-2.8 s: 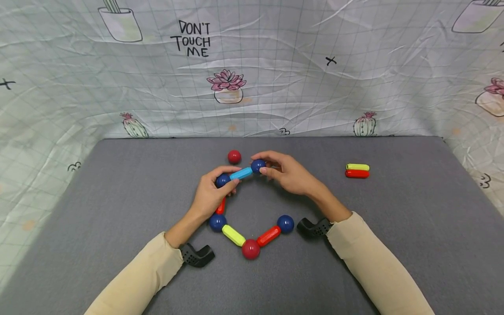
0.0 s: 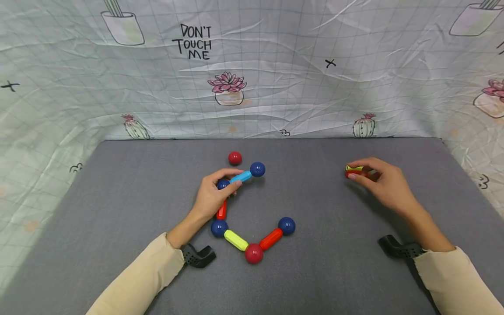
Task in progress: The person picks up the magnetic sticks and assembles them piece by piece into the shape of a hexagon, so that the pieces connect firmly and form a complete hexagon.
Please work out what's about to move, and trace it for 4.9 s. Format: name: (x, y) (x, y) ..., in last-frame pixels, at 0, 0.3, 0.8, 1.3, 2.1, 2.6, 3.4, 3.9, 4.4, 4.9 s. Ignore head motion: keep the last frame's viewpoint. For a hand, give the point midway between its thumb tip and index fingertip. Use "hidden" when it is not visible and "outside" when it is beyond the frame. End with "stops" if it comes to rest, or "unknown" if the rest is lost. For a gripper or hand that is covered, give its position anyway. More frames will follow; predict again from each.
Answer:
magnetic stick and ball assembly: (222, 210) (222, 210) (222, 210) (221, 210) (221, 209) (222, 210) (222, 210) (222, 213) (220, 228) (218, 234)
red magnetic stick: (356, 174) (356, 174) (357, 175) (355, 179) (308, 175) (287, 177) (277, 176) (272, 175) (263, 177) (257, 180)
right hand: (349, 173) (357, 175) (357, 177) (354, 180) (306, 176) (283, 179) (274, 177) (270, 175) (260, 176) (255, 179)

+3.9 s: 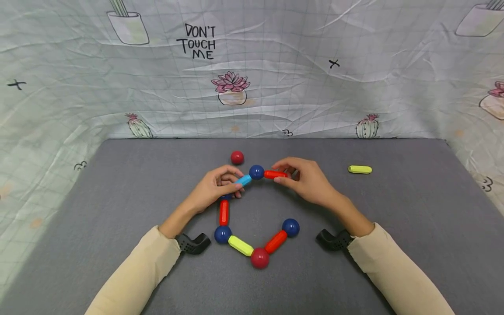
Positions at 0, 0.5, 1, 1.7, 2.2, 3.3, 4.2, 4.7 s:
magnetic stick and ball assembly: (224, 213) (222, 227) (221, 233) (218, 236) stops
red magnetic stick: (275, 175) (265, 177) (259, 180) (253, 180) stops
red magnetic ball: (238, 157) (238, 157) (238, 157) (238, 157) (238, 157) (239, 159) (272, 172) (277, 176)
right hand: (272, 175) (263, 176) (258, 179) (257, 171) (246, 161) (235, 161) (264, 174) (268, 178)

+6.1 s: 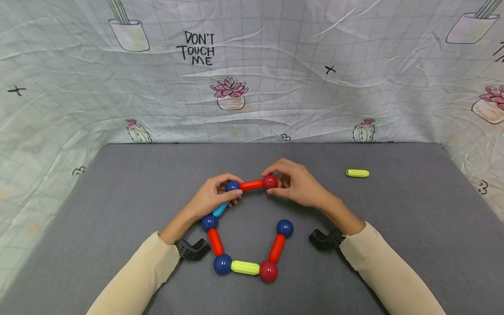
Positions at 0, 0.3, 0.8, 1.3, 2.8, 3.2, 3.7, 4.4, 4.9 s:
yellow magnetic stick: (358, 173) (358, 173) (358, 173) (358, 173) (358, 173) (358, 173) (358, 175) (346, 173) (322, 180)
right hand: (265, 185) (263, 182) (259, 183) (258, 184) (343, 173) (356, 175) (356, 176) (344, 174) (321, 179)

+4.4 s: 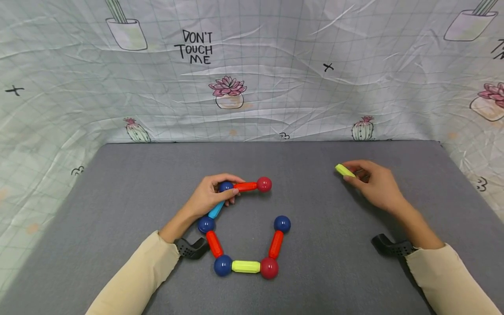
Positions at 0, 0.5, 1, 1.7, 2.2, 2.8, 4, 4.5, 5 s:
magnetic stick and ball assembly: (214, 244) (214, 245) (214, 244) (214, 244) (214, 244) (214, 244) (221, 239) (232, 219) (235, 207)
red magnetic stick: (246, 186) (245, 187) (245, 186) (245, 187) (246, 187) (245, 187) (249, 183) (258, 168) (262, 161)
red magnetic ball: (264, 185) (264, 184) (264, 184) (264, 185) (264, 185) (263, 185) (267, 181) (275, 167) (279, 161)
yellow magnetic stick: (345, 171) (321, 178) (298, 187) (282, 194) (275, 197) (273, 201) (275, 197) (283, 182) (286, 174)
right hand: (343, 172) (319, 178) (297, 187) (279, 193) (274, 194) (274, 188) (275, 188) (284, 176) (286, 169)

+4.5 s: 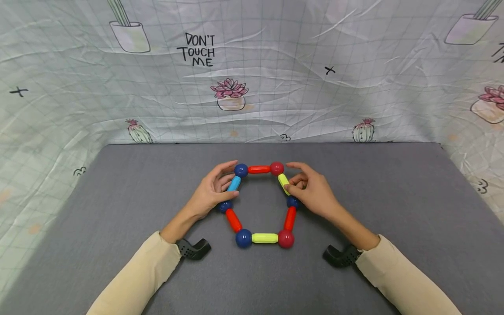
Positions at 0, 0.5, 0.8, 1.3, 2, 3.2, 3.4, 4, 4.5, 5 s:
magnetic stick and ball assembly: (234, 220) (237, 209) stops
left hand: (235, 179) (235, 178) (236, 180) (236, 181) (242, 194) (239, 195) stops

